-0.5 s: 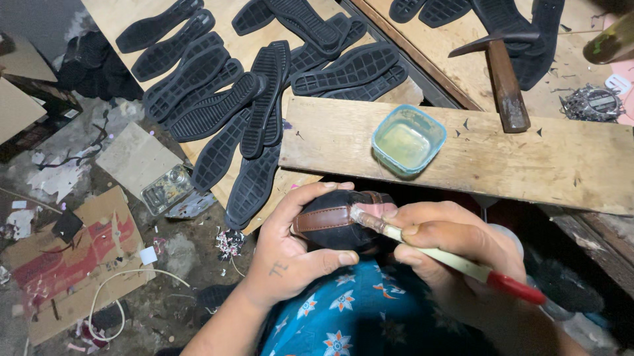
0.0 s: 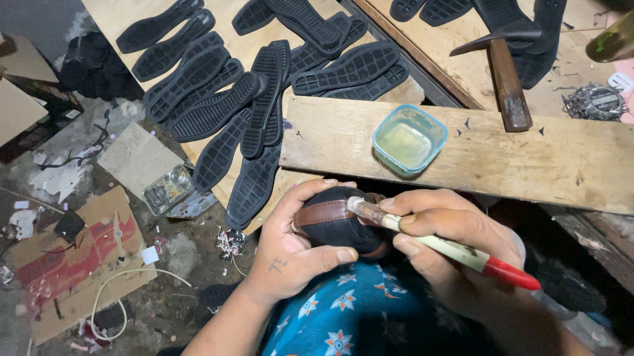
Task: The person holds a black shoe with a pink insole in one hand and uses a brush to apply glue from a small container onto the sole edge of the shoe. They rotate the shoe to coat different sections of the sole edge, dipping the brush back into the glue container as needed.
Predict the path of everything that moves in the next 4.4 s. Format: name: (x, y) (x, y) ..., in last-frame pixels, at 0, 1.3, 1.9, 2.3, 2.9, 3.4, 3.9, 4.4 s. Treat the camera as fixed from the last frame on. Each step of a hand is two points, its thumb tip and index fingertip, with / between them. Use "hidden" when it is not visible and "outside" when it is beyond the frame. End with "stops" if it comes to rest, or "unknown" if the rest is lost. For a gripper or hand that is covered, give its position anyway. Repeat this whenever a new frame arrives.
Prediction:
black shoe with pink insole and brown trim: (342, 222) (343, 222) (349, 224) (365, 221) (310, 201) (314, 203) stops
glue brush with cream and red handle: (443, 246) (430, 236) (428, 226) (452, 185) (416, 169) (408, 190) (412, 184) (406, 193)
left hand: (350, 259)/(334, 186) (346, 244)/(333, 181) (341, 231)/(334, 179) (310, 190)/(319, 161) (280, 166)/(323, 154) (300, 195)/(304, 143) (307, 202)/(300, 145) (305, 201)/(301, 147)
right hand: (403, 242)/(410, 224) (399, 238)/(400, 219) (399, 233)/(398, 213) (415, 197)/(416, 178) (384, 171)/(390, 151) (375, 179)/(382, 163) (380, 175)/(388, 159) (376, 185)/(383, 167)

